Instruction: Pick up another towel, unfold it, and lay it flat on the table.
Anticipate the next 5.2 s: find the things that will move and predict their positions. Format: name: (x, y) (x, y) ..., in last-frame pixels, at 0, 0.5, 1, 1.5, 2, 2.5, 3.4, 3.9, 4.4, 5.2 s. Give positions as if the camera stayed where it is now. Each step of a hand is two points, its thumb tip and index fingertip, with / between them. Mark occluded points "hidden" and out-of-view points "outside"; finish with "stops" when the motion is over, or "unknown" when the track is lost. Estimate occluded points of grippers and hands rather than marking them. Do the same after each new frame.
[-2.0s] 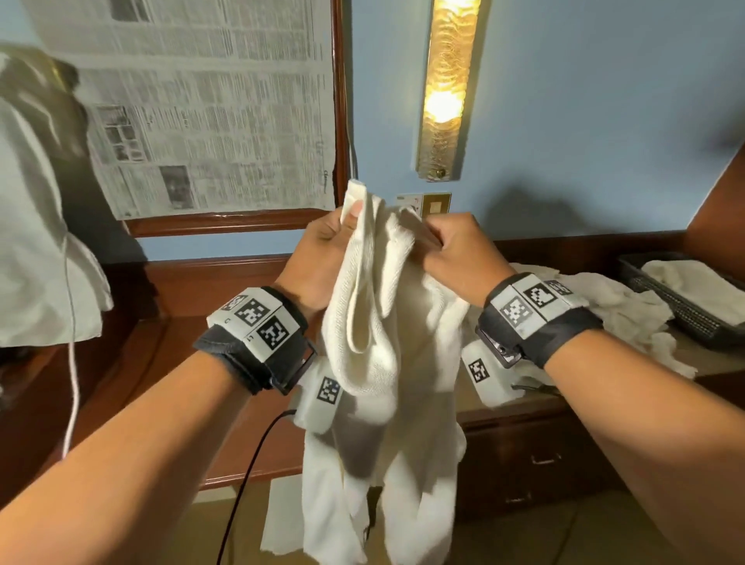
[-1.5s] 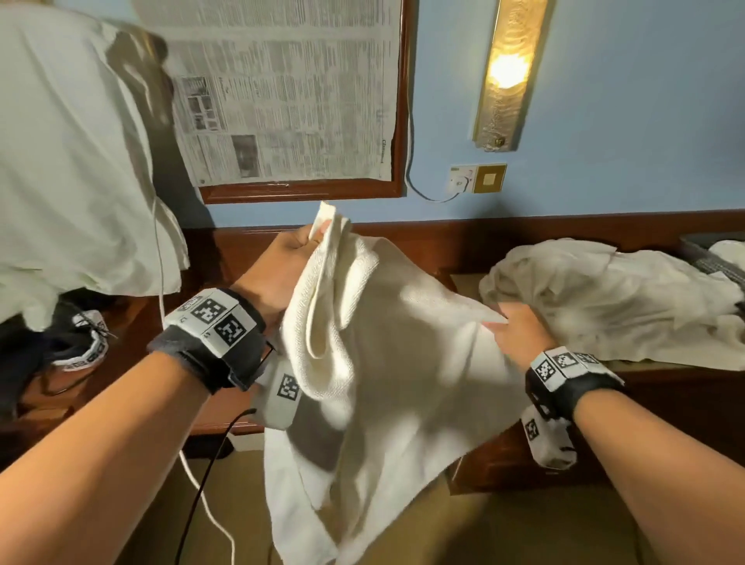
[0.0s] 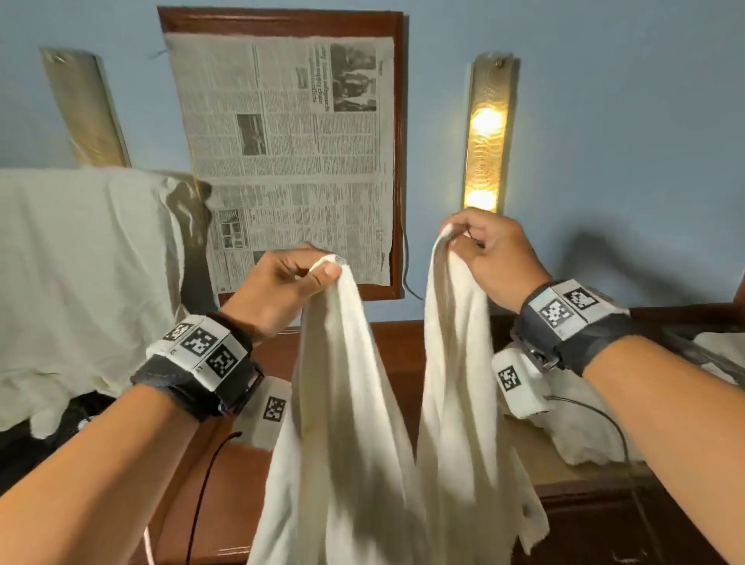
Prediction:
white hotel towel with gold lettering: (402, 478) (392, 350) (378, 377) (403, 428) (457, 445) (449, 467) (493, 471) (530, 484) (469, 488) (443, 502)
left hand: (339, 264)/(345, 283) (340, 174)/(358, 172) (375, 209)/(347, 202) (404, 281)/(405, 302) (425, 281)/(410, 303) (342, 284)/(346, 304) (481, 325)/(479, 339) (515, 324)/(500, 341) (410, 319)/(405, 336) (440, 362)/(446, 372)
right hand: (457, 242)/(440, 237) (360, 161)/(369, 176) (372, 204)/(355, 192) (402, 261)/(410, 260) (465, 369)/(477, 383) (587, 516)/(590, 526) (483, 336)/(482, 330) (512, 345)/(500, 336) (565, 532)/(576, 543) (446, 373)/(436, 358)

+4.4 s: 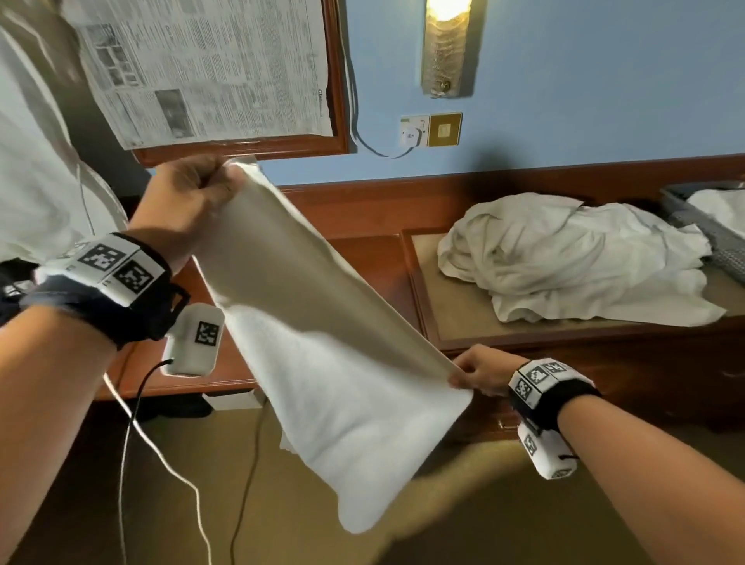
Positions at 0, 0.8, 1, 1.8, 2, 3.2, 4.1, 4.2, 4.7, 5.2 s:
white hotel towel with gold lettering: (332, 350) (282, 365) (250, 353) (256, 311) (229, 325) (220, 322) (219, 376) (213, 394) (224, 402) (207, 342)
left hand: (244, 165)/(247, 188) (297, 222)/(305, 234) (261, 210)/(268, 220) (246, 243)/(227, 266) (251, 208)/(250, 228) (114, 298)/(93, 310) (100, 347)/(106, 337) (97, 356)/(108, 354) (46, 364)/(62, 363) (40, 299)/(45, 287)
right hand: (445, 382)/(452, 390) (300, 234)/(296, 217) (273, 218)/(278, 217) (275, 187)/(283, 184) (261, 247)/(261, 241) (305, 208)/(311, 204) (336, 298)/(344, 299) (355, 321)/(352, 319) (412, 342)/(411, 338) (408, 282)/(407, 262)

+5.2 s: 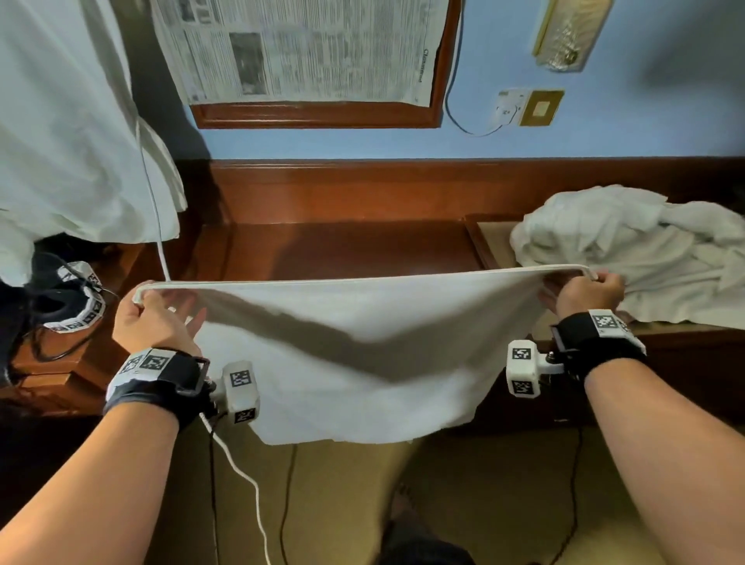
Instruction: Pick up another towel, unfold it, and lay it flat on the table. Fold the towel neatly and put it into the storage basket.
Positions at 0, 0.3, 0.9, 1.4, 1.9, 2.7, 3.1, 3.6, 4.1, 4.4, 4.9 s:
white hotel towel with gold lettering: (361, 355) (360, 300) (368, 304) (365, 295) (366, 292) (363, 288) (358, 289) (358, 288) (357, 284) (360, 293) (361, 294)
left hand: (149, 298)/(156, 283) (176, 223)/(184, 213) (312, 296)/(292, 281) (317, 292)/(298, 269) (319, 301)/(305, 282) (325, 326)/(309, 304) (321, 345)/(309, 323) (318, 347)/(305, 324) (311, 395)/(300, 346) (254, 410)/(281, 377) (254, 392)/(250, 382)
right hand: (581, 293)/(584, 271) (544, 230)/(550, 211) (441, 290)/(444, 278) (427, 287)/(437, 269) (422, 293)/(431, 275) (422, 313)/(432, 293) (448, 335)/(455, 314) (423, 337)/(429, 313) (434, 379)/(437, 335) (480, 382)/(458, 359) (496, 359)/(489, 363)

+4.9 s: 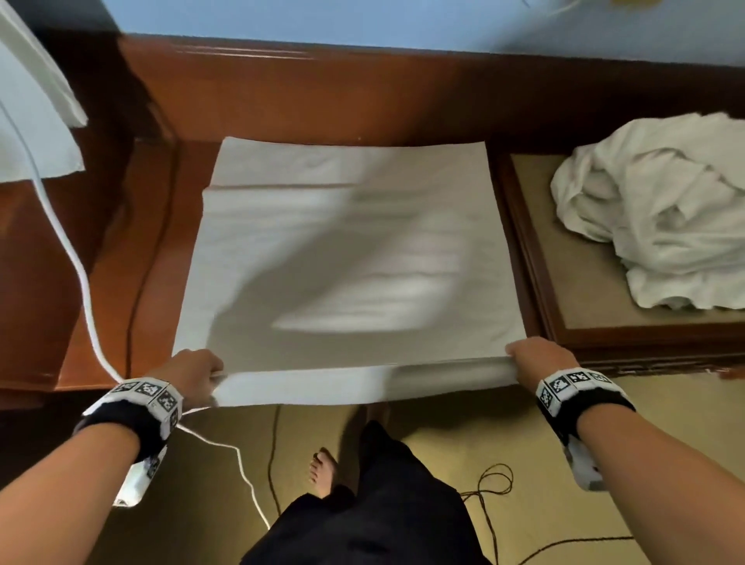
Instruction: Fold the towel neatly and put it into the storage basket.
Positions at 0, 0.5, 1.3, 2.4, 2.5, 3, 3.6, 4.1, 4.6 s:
white hotel towel with gold lettering: (353, 268) (359, 239) (356, 228) (355, 264) (356, 263) (355, 279) (363, 276) (367, 268) (346, 316)
left hand: (210, 400)/(203, 392) (206, 255)/(207, 265) (287, 284)/(272, 253) (322, 341)/(309, 297) (309, 335)/(298, 289) (282, 285)/(266, 284) (298, 208)/(299, 184) (300, 215)/(294, 211) (251, 353)/(257, 330)
right hand: (524, 366)/(513, 367) (514, 252)/(502, 257) (434, 271)/(443, 245) (434, 312)/(446, 281) (418, 320)/(427, 286) (436, 283)/(443, 289) (449, 204)/(440, 183) (450, 194)/(455, 189) (477, 337)/(476, 320)

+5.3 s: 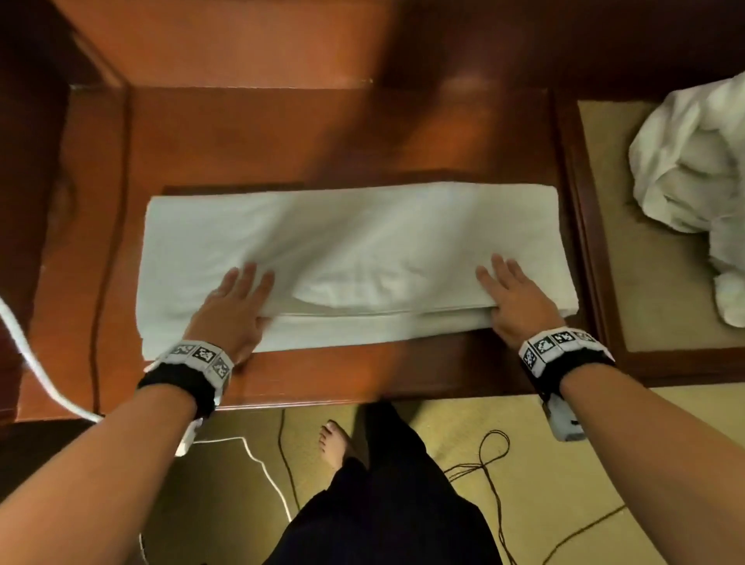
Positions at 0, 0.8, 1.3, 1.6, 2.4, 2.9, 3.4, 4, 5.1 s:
white hotel towel with gold lettering: (355, 266) (360, 265) (339, 255) (334, 258) (338, 258) (435, 193) (419, 238) (441, 225) (424, 246)
left hand: (266, 313)/(267, 267) (263, 356)/(266, 308) (233, 336)/(237, 290) (304, 315)/(283, 283) (360, 306)/(330, 253) (322, 285)/(316, 255) (332, 280)/(345, 247) (364, 274)/(374, 259) (388, 280)/(358, 262)
right hand: (500, 310)/(484, 264) (474, 320)/(441, 291) (454, 321)/(412, 288) (448, 300)/(449, 300) (507, 265)/(525, 266) (616, 78)/(619, 61) (406, 316)/(398, 285) (481, 304)/(464, 279) (448, 291)/(471, 302)

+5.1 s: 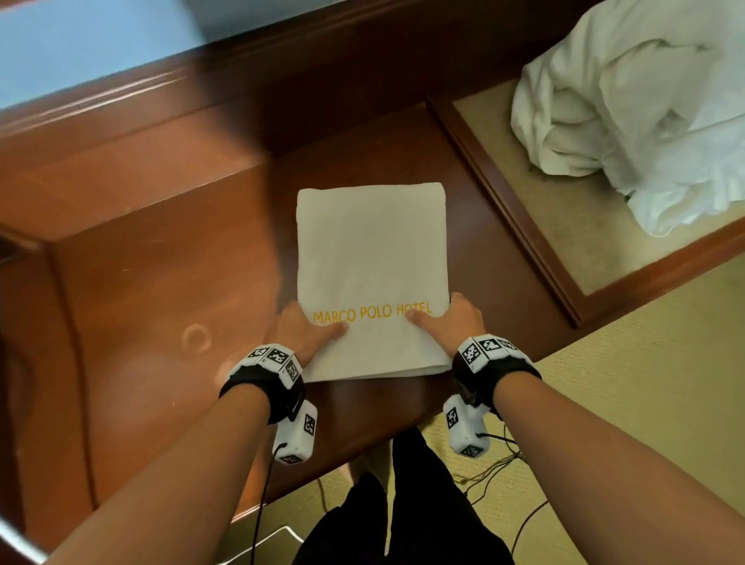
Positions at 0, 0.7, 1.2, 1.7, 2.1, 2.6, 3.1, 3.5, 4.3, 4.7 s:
white hotel towel with gold lettering: (372, 280) (668, 184) outside outside outside outside outside outside outside outside
left hand: (351, 325)/(320, 317) (593, 200)/(562, 176) outside outside outside outside outside outside outside outside
right hand: (409, 311)/(435, 310) (688, 207)/(712, 208) outside outside outside outside outside outside outside outside

